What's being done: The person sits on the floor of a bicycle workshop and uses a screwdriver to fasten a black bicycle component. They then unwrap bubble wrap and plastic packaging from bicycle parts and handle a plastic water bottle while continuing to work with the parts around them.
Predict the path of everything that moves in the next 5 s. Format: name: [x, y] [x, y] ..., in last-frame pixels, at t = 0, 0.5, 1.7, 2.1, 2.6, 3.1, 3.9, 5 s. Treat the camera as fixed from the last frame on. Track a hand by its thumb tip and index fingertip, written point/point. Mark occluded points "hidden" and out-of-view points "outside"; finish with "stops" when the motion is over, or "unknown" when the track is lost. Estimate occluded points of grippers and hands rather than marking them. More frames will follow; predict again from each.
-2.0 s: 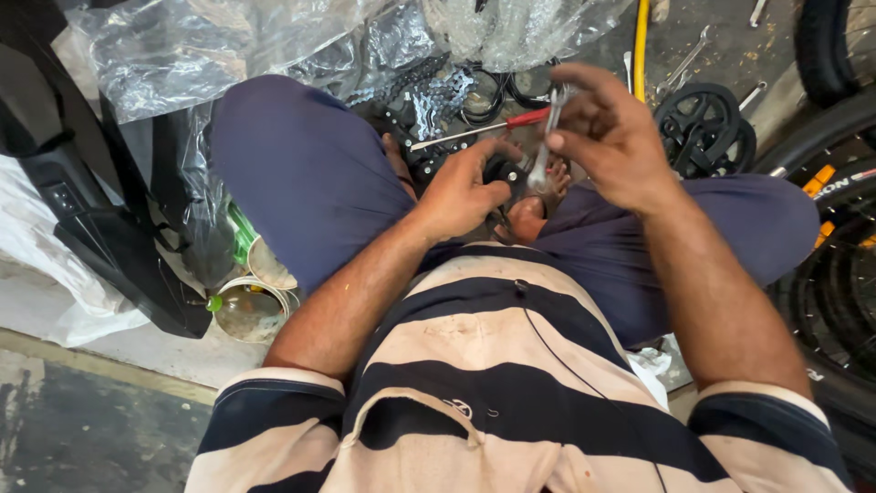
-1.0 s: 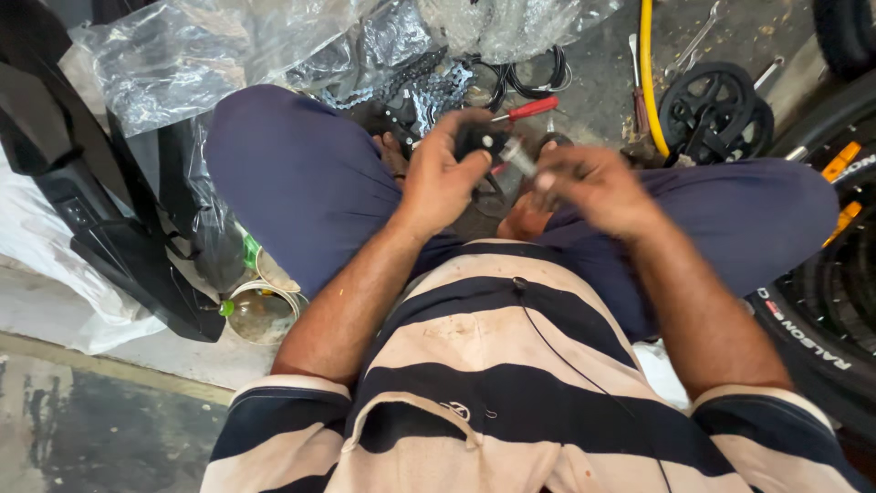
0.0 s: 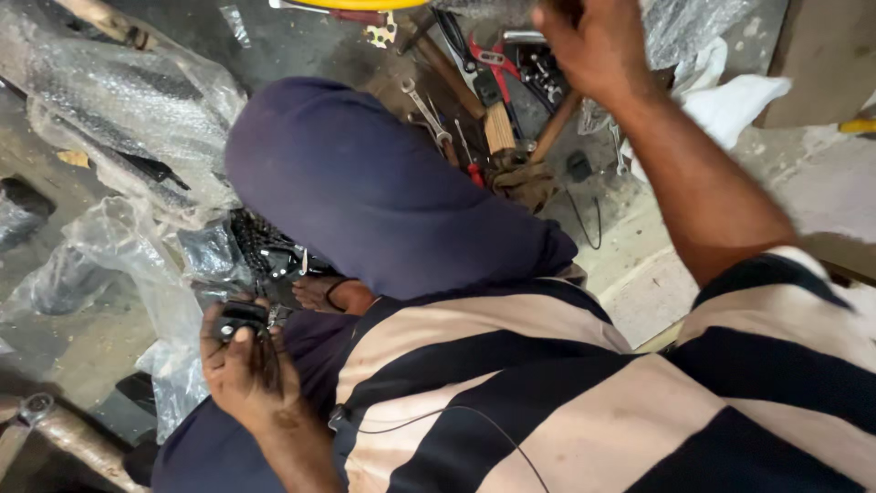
black reflector with clamp bracket: [244, 323] [226, 344] [105, 466] [112, 458] [98, 477] [91, 491] outside outside
red-handled screwdriver: [472, 164] [472, 164] outside outside outside outside outside outside
left hand: [241, 335]/[217, 305] [230, 355]/[198, 321] [121, 459]/[67, 468] [132, 451]/[74, 461] [124, 466]/[60, 486] [115, 476]/outside outside outside

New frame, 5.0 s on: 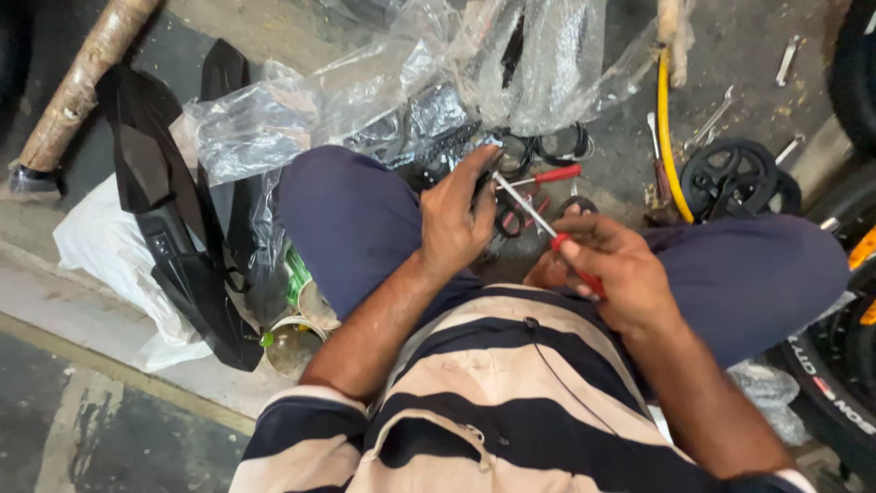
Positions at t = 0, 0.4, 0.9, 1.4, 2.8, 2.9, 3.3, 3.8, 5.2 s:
black reflector with clamp bracket: [486, 171] [474, 174] [469, 176] [456, 161] [469, 190] [482, 170] [466, 172] [433, 156] [438, 158]
red-handled screwdriver: [556, 237] [545, 238] [540, 243] [512, 186] [541, 182] [551, 175] [532, 185] [512, 209] [511, 209]
left hand: [489, 181]/[490, 142] [477, 186]/[478, 148] [469, 187]/[469, 149] [438, 160]/[456, 136] [422, 138]/[489, 156] [472, 166]/[492, 142] [488, 174]/[472, 146] [461, 157]/[456, 127] [459, 162]/[450, 125]
right hand: [563, 246]/[558, 224] [554, 242]/[547, 224] [537, 254]/[535, 231] [507, 200]/[509, 188] [514, 209]/[511, 202] [520, 203]/[515, 195] [497, 205]/[498, 200] [506, 227]/[515, 195] [540, 248]/[540, 217]

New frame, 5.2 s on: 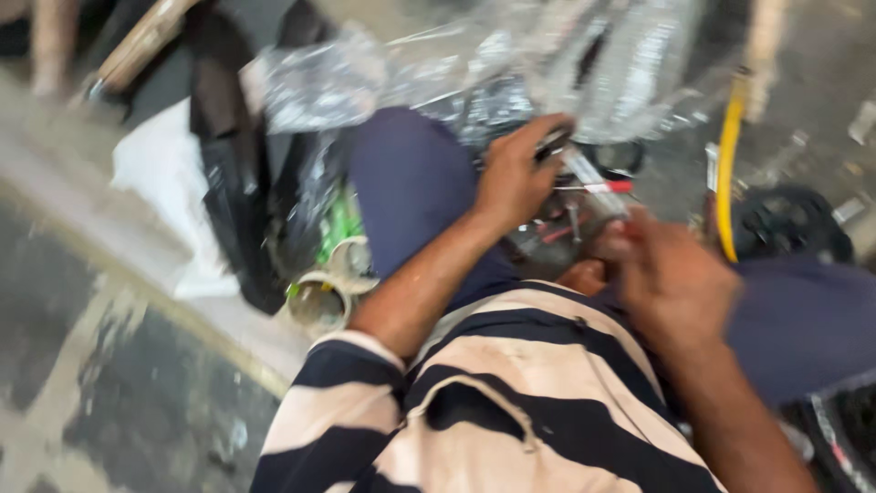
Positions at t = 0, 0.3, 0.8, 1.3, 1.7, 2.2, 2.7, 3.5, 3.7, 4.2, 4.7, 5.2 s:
black reflector with clamp bracket: [552, 142] [331, 87] hidden hidden hidden hidden hidden hidden hidden hidden hidden hidden
red-handled screwdriver: [610, 205] [700, 206] [711, 246] [676, 331] [654, 383] [636, 428] [686, 435] [689, 260] [673, 268] [669, 247] [647, 234] [638, 279]
black-backed reflector: hidden hidden hidden hidden [634, 413] [639, 426] [732, 426] [659, 225] [650, 225] [634, 219] [605, 199] [606, 241]
black ring clamp bracket: hidden hidden hidden hidden hidden hidden [550, 144] [614, 211] [624, 215] [607, 214] [622, 215] [638, 257]
left hand: [571, 149]/[573, 113] [362, 86]/[333, 60] [351, 175]/[347, 166] [370, 168]/[368, 163] [355, 122]/[350, 113] [368, 104]/[357, 83] [540, 181]/[541, 148] [615, 236]/[616, 214] [617, 240]/[621, 208] [608, 256]/[625, 209] [581, 186]/[609, 174] [597, 227]/[631, 214]
right hand: [631, 248]/[640, 218] [678, 222]/[702, 206] [693, 242]/[695, 253] [808, 391]/[808, 399] [703, 415]/[701, 427] [625, 412]/[646, 426] [693, 418]/[720, 412] [637, 237]/[666, 227] [628, 246]/[655, 224] [606, 241]/[645, 208] [602, 225]/[610, 199] [613, 309]/[624, 268]

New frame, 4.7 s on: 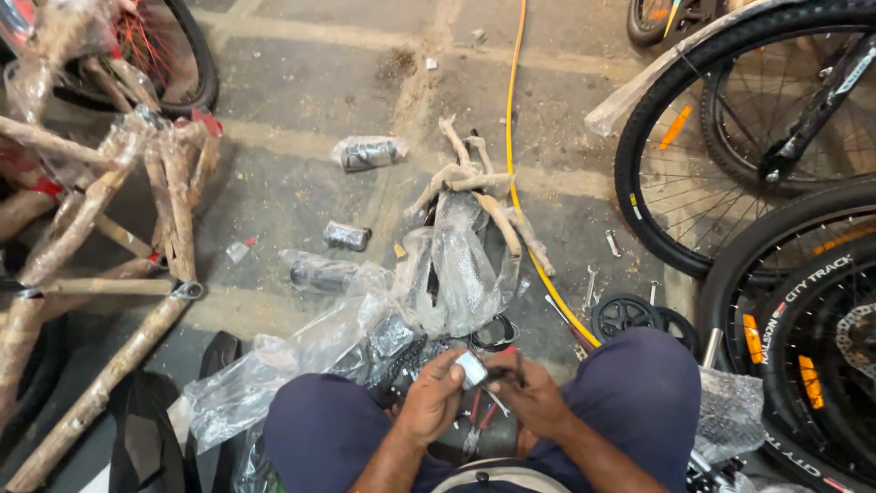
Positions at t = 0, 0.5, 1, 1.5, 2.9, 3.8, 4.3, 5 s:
red-handled screwdriver: [521, 377] [528, 412] [538, 459] [562, 440] [562, 437] outside outside [550, 401]
black-backed reflector: [471, 367] [483, 394] [474, 393] [492, 397] [491, 396] [478, 397] [522, 408] [505, 399]
black ring clamp bracket: [498, 373] [515, 395] [515, 389] [515, 423] [512, 421] [493, 432] [509, 437] [530, 443]
left hand: [455, 367]/[470, 351] [476, 388]/[495, 369] [450, 383]/[475, 372] [470, 384]/[490, 372] [501, 404]/[500, 385] [501, 405]/[497, 386] [533, 423]/[524, 399] [516, 411]/[514, 388]
right hand: [490, 387]/[484, 366] [528, 446]/[509, 407] [538, 437]/[522, 410] [524, 450]/[505, 424] [526, 446]/[509, 424] outside outside [520, 406]/[522, 395]

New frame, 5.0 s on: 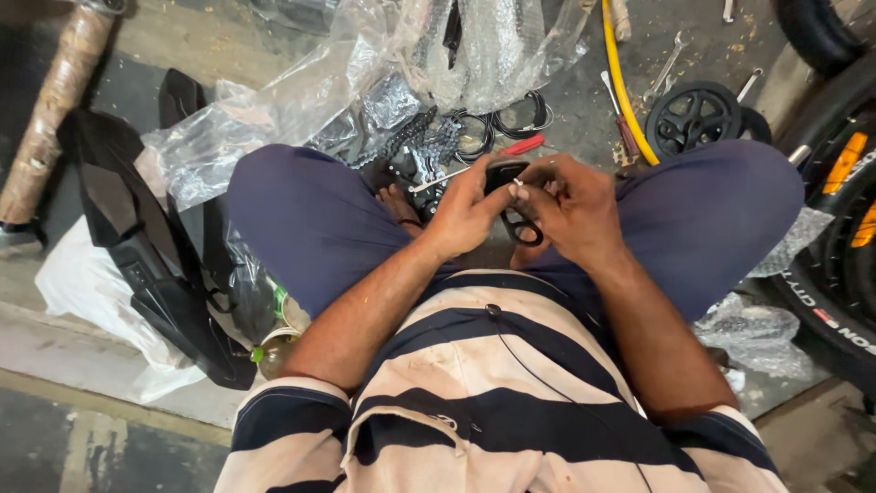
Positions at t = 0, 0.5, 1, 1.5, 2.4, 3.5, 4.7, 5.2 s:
red-handled screwdriver: [563, 185] [560, 178] [503, 196] [555, 227] [542, 215] [537, 224] [539, 223] [538, 213]
black-backed reflector: [505, 174] [502, 173] [496, 167] [469, 149] [473, 155] [475, 150] [482, 140] [478, 133]
black ring clamp bracket: [521, 225] [517, 229] [503, 216] [488, 202] [490, 207] [490, 203] [488, 198] [484, 189]
left hand: [515, 189]/[520, 162] [506, 190]/[511, 153] [495, 192]/[503, 152] [477, 163]/[478, 132] [474, 173]/[476, 135] [482, 168]/[483, 127] [480, 165]/[481, 120] [477, 161]/[480, 114]
right hand: [521, 185]/[528, 172] [516, 186]/[521, 173] [505, 181]/[514, 179] [542, 248]/[549, 191] [550, 228]/[535, 204] [545, 233]/[555, 210] [542, 232]/[528, 219] [546, 228]/[556, 202]

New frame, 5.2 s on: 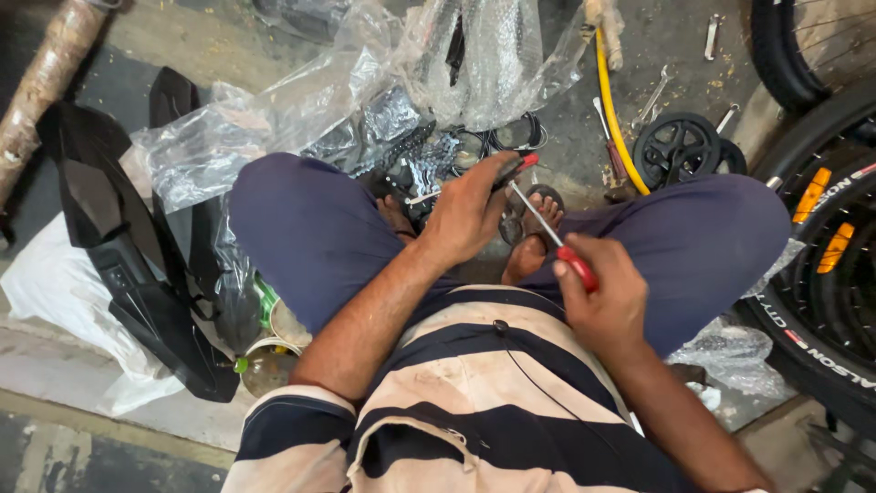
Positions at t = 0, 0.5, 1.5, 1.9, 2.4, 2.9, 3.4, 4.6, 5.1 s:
red-handled screwdriver: [563, 248] [564, 250] [568, 245] [567, 248] [550, 198] [465, 210] [468, 216] [451, 236] [451, 236]
black-backed reflector: [508, 171] [513, 172] [512, 171] [510, 173] [286, 156] [212, 253] [273, 245] hidden [138, 252]
black ring clamp bracket: [511, 222] [515, 225] [513, 223] [514, 226] [335, 196] [234, 242] hidden hidden [165, 253]
long clear plastic bag: [267, 123] [267, 123] [267, 123] [267, 123] [267, 123] [267, 123] [267, 123] [212, 94] [295, 52]
left hand: [505, 196]/[512, 155] [515, 195]/[516, 153] [516, 193]/[517, 149] [511, 196]/[515, 153] [321, 149]/[306, 121] [224, 241]/[195, 238] [278, 240]/[277, 234] [213, 150]/[196, 136] [338, 125]/[324, 87]
right hand: [569, 262]/[580, 240] [569, 259]/[576, 234] [580, 248]/[591, 232] [579, 258]/[575, 242] [559, 218]/[566, 192] [471, 225]/[454, 202] [477, 225]/[459, 201] [473, 245]/[464, 221] [387, 113]/[371, 123]

